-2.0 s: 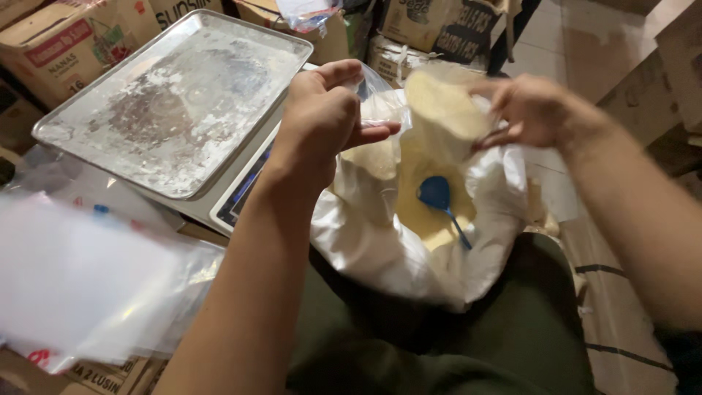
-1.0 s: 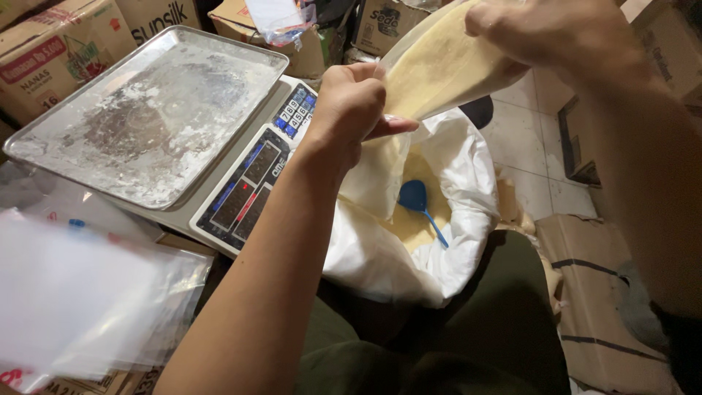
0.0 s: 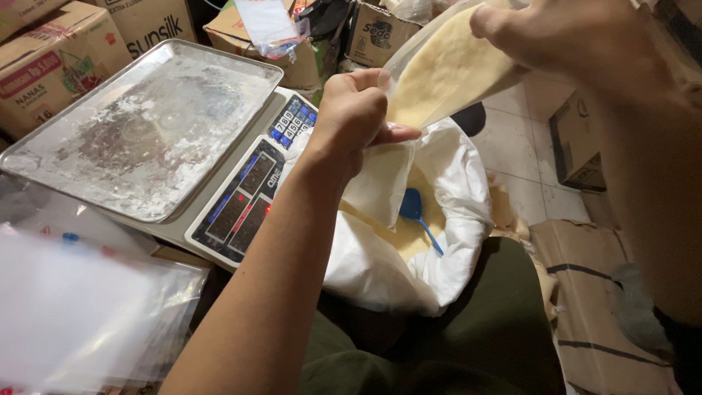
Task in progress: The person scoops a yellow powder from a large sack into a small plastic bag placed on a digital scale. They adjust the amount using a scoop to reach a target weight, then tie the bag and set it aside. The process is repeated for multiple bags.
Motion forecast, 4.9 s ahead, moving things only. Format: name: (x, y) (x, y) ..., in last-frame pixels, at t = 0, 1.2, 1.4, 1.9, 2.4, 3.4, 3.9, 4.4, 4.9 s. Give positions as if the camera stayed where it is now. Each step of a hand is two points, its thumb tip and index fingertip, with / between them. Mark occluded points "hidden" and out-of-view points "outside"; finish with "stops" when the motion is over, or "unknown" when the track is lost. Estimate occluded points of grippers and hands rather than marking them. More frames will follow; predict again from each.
small clear plastic bag of yellow powder: (380, 178) (265, 100) (189, 91) (99, 69) (96, 93) (86, 101) (89, 102) (92, 104) (185, 87)
clear plastic measuring jug: (452, 64) (404, 149) (366, 108) (222, 46) (210, 50) (195, 22) (395, 150) hidden hidden
blue plastic scoop: (415, 210) (415, 210) (415, 210) (415, 210) (415, 210) (415, 210) (415, 210) (417, 194) (413, 205)
left hand: (382, 104)/(408, 91) outside outside outside (15, 8)/outside (22, 26)/(29, 8) (17, 24)/(31, 6) (23, 37)/(29, 13) (132, 3)/outside
right hand: (484, 19)/(523, 6) (434, 149)/(416, 138) (399, 107)/(380, 102) (262, 55)/(249, 56) (243, 55)/(233, 61) (232, 19)/(245, 25) (417, 144)/(394, 133) (392, 210)/(389, 210) (413, 223)/(422, 215)

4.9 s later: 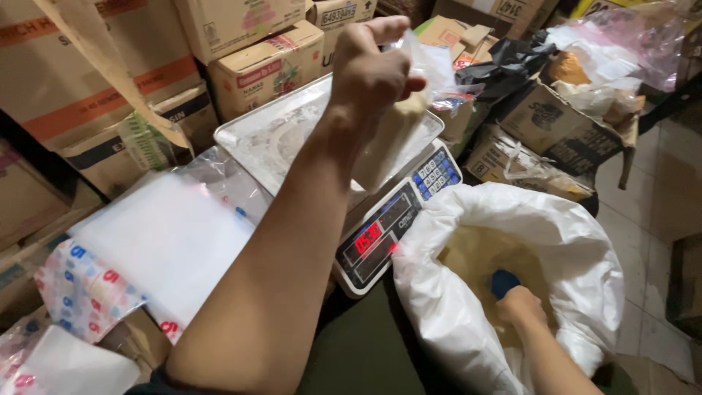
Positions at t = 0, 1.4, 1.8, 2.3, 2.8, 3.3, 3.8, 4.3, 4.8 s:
small clear plastic bag of yellow powder: (395, 129) (328, 114) (289, 94) (327, 136) (304, 143) (311, 145) (309, 142) (317, 149) (317, 149)
blue plastic scoop: (506, 285) outside outside (376, 67) (394, 101) (418, 157) (382, 159) (406, 162) (407, 166)
left hand: (398, 59)/(401, 22) (320, 34)/(337, 2) (290, 1)/outside (346, 86)/(349, 73) (358, 132)/(350, 111) (381, 140)/(384, 124) (381, 130)/(391, 106) (357, 115)/(347, 89) (331, 120)/(317, 99)
right hand: (503, 306)/(514, 300) (387, 34)/(400, 55) (323, 36)/(337, 46) (366, 117)/(376, 115) (407, 132)/(409, 139) (449, 159)/(455, 158) (396, 158)/(401, 168) (433, 168)/(436, 175) (438, 173)/(437, 180)

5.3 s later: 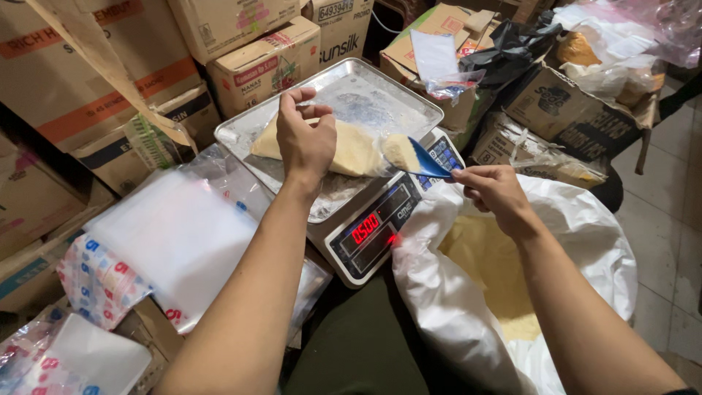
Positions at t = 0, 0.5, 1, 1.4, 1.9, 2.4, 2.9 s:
small clear plastic bag of yellow powder: (316, 146) (316, 146) (316, 146) (316, 146) (309, 140) (304, 137) (311, 140)
blue plastic scoop: (419, 160) (522, 228) (504, 301) stops
left hand: (328, 116)/(312, 95) (354, 118)/(342, 98) (494, 233)/(498, 218) (457, 178)/(455, 157) (391, 150)/(360, 121) (375, 144)/(362, 136) (385, 143)/(365, 129)
right hand: (458, 173)/(453, 182) (570, 245)/(572, 258) (527, 286)/(528, 286) (470, 202)/(464, 186) (399, 155)/(396, 141) (461, 182)/(466, 186) (503, 296)/(502, 292)

